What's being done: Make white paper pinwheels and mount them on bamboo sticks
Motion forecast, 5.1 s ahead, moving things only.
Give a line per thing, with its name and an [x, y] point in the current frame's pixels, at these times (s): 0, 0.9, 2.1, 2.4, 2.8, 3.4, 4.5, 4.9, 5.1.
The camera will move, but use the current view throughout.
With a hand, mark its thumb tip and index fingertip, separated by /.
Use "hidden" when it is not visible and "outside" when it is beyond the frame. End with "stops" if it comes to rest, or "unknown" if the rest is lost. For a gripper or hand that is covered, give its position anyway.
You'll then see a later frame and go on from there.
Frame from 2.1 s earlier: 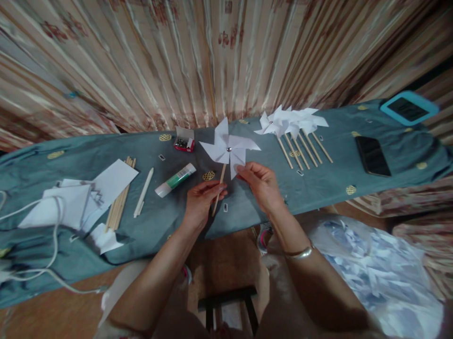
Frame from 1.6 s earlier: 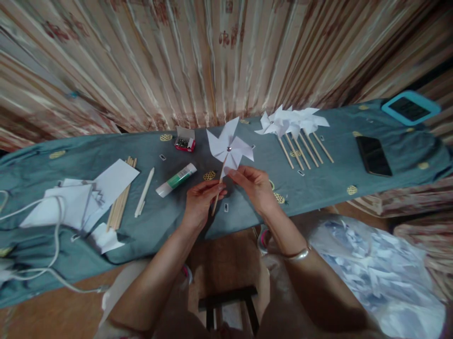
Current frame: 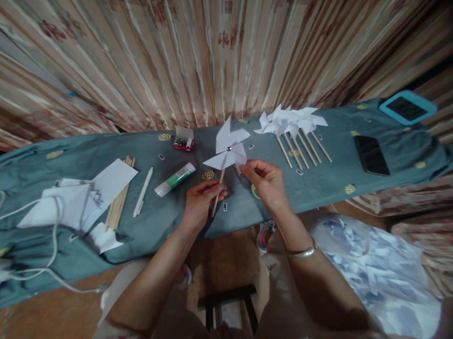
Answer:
white paper pinwheel on a bamboo stick: [229, 152] [229, 152] [234, 156] [237, 157] [236, 157] [235, 155] [226, 149] stops
right hand: [238, 167]/[243, 174] [234, 168]/[238, 180] [254, 154]/[255, 159] [260, 152]/[258, 161] [255, 153]/[254, 162] [242, 164]/[242, 162] [237, 167]/[237, 177] [230, 171]/[233, 183] [227, 174]/[233, 186]

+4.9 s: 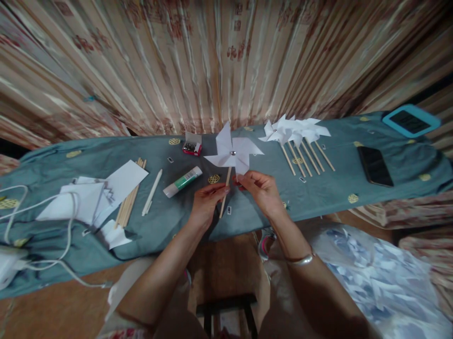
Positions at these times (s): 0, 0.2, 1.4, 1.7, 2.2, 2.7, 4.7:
white paper pinwheel on a bamboo stick: [233, 154] [233, 155] [208, 148] [215, 142] [268, 128] [271, 133] [269, 136]
left hand: [232, 189]/[226, 187] [233, 189]/[227, 187] [225, 182]/[220, 181] [224, 183]/[220, 179] [228, 190]/[223, 186] [226, 192]/[222, 187] [159, 299]/[158, 303]
right hand: [237, 175]/[239, 187] [234, 178]/[239, 190] [220, 201]/[223, 203] [227, 194]/[230, 197] [279, 165]/[280, 168] [279, 164]/[284, 169] [224, 197]/[223, 198]

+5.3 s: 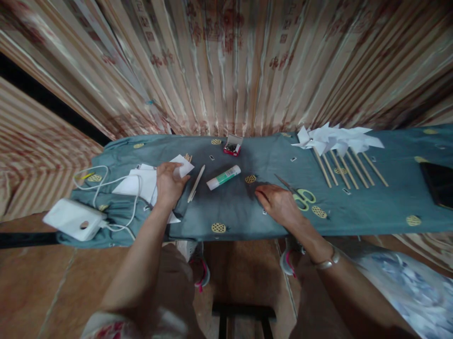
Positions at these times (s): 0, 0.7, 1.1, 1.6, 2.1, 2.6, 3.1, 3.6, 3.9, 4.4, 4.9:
square sheet of white paper: [179, 169] [174, 167] [247, 193] [260, 208] [255, 209] [254, 210] [252, 205] [252, 204] [252, 204] [252, 203] [254, 206]
left hand: [186, 176]/[182, 166] [175, 168]/[178, 169] [244, 204]/[247, 204] [262, 223]/[266, 221] [256, 225]/[260, 220] [245, 223]/[247, 211] [253, 230]/[261, 215] [259, 241]/[259, 213] [259, 241]/[259, 214] [257, 241]/[258, 214] [252, 239]/[258, 216]
right hand: [257, 193]/[254, 194] [257, 192]/[255, 193] [274, 189]/[270, 189] [285, 220]/[275, 209] [268, 214]/[264, 214] [259, 204]/[256, 206] [257, 202]/[255, 205] [258, 202]/[255, 205] [258, 201]/[256, 203] [258, 202]/[256, 202] [262, 206]/[262, 192]

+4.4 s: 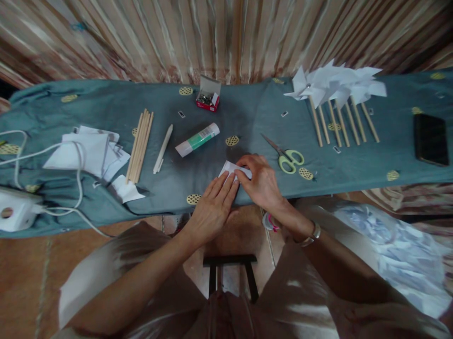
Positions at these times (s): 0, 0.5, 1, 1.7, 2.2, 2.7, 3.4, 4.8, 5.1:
square sheet of white paper: [231, 170] [234, 174] [233, 176] [231, 171] [235, 159] [243, 161] [238, 181] [233, 178] [232, 178]
left hand: [238, 209]/[239, 181] [233, 208]/[238, 184] [212, 215]/[217, 193] [216, 202]/[211, 179] [225, 167]/[205, 145] [238, 177]/[248, 164] [227, 190]/[232, 188] [238, 211]/[246, 189] [240, 210]/[243, 186]
right hand: [238, 169]/[236, 169] [243, 172]/[244, 157] [260, 171]/[255, 159] [247, 173]/[247, 173] [250, 169]/[252, 170] [256, 175]/[247, 171] [258, 191]/[246, 182] [246, 179]/[246, 184] [246, 178]/[248, 182]

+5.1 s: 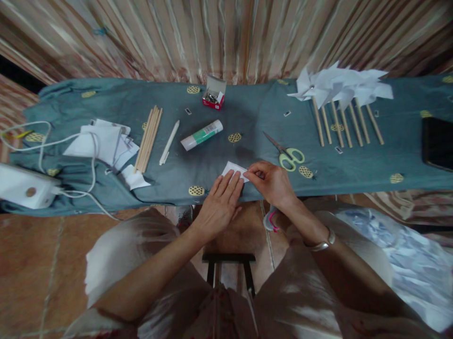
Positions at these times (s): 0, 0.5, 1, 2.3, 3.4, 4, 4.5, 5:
square sheet of white paper: [233, 172] [233, 172] [233, 172] [234, 176] [238, 147] [241, 126] [227, 105] [226, 106]
scissors with light green handles: [283, 151] [283, 151] [283, 151] [283, 151] [283, 149] [279, 152] [273, 140] [257, 160]
left hand: [239, 204]/[243, 180] [239, 206]/[243, 180] [237, 204]/[242, 180] [214, 209]/[218, 188] [232, 150]/[224, 162] [232, 130]/[224, 143] [222, 110]/[219, 120] [219, 110]/[215, 127]
right hand: [246, 173]/[247, 177] [245, 171]/[247, 177] [245, 171]/[246, 177] [245, 181]/[247, 173] [288, 155]/[281, 146] [288, 162]/[284, 152] [273, 145]/[266, 144] [259, 165]/[245, 165]

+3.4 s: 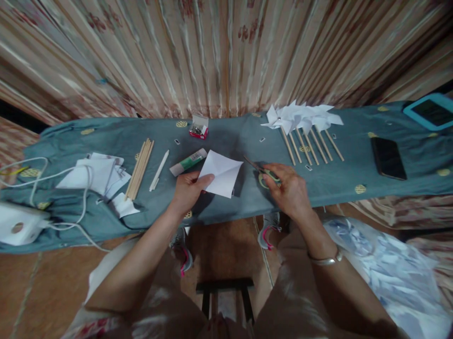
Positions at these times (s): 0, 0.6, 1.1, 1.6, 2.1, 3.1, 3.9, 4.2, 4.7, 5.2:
square sheet of white paper: [220, 173] [222, 155] [208, 140] [207, 141] [213, 145] [215, 145] [214, 147] [215, 147] [217, 149] [218, 150]
scissors with light green handles: [261, 170] [260, 173] [249, 165] [237, 183] stops
left hand: [215, 176]/[209, 186] [214, 159]/[209, 170] [204, 145]/[203, 152] [201, 145]/[200, 157] [207, 150]/[202, 163] [210, 149]/[203, 162] [208, 151]/[204, 162] [209, 151]/[205, 163] [211, 153]/[208, 163] [212, 154]/[209, 163]
right hand: [264, 177]/[258, 169] [268, 181]/[264, 173] [246, 172]/[243, 169] [236, 190]/[227, 188] [235, 191]/[226, 189] [236, 190]/[227, 188] [232, 195]/[228, 188] stops

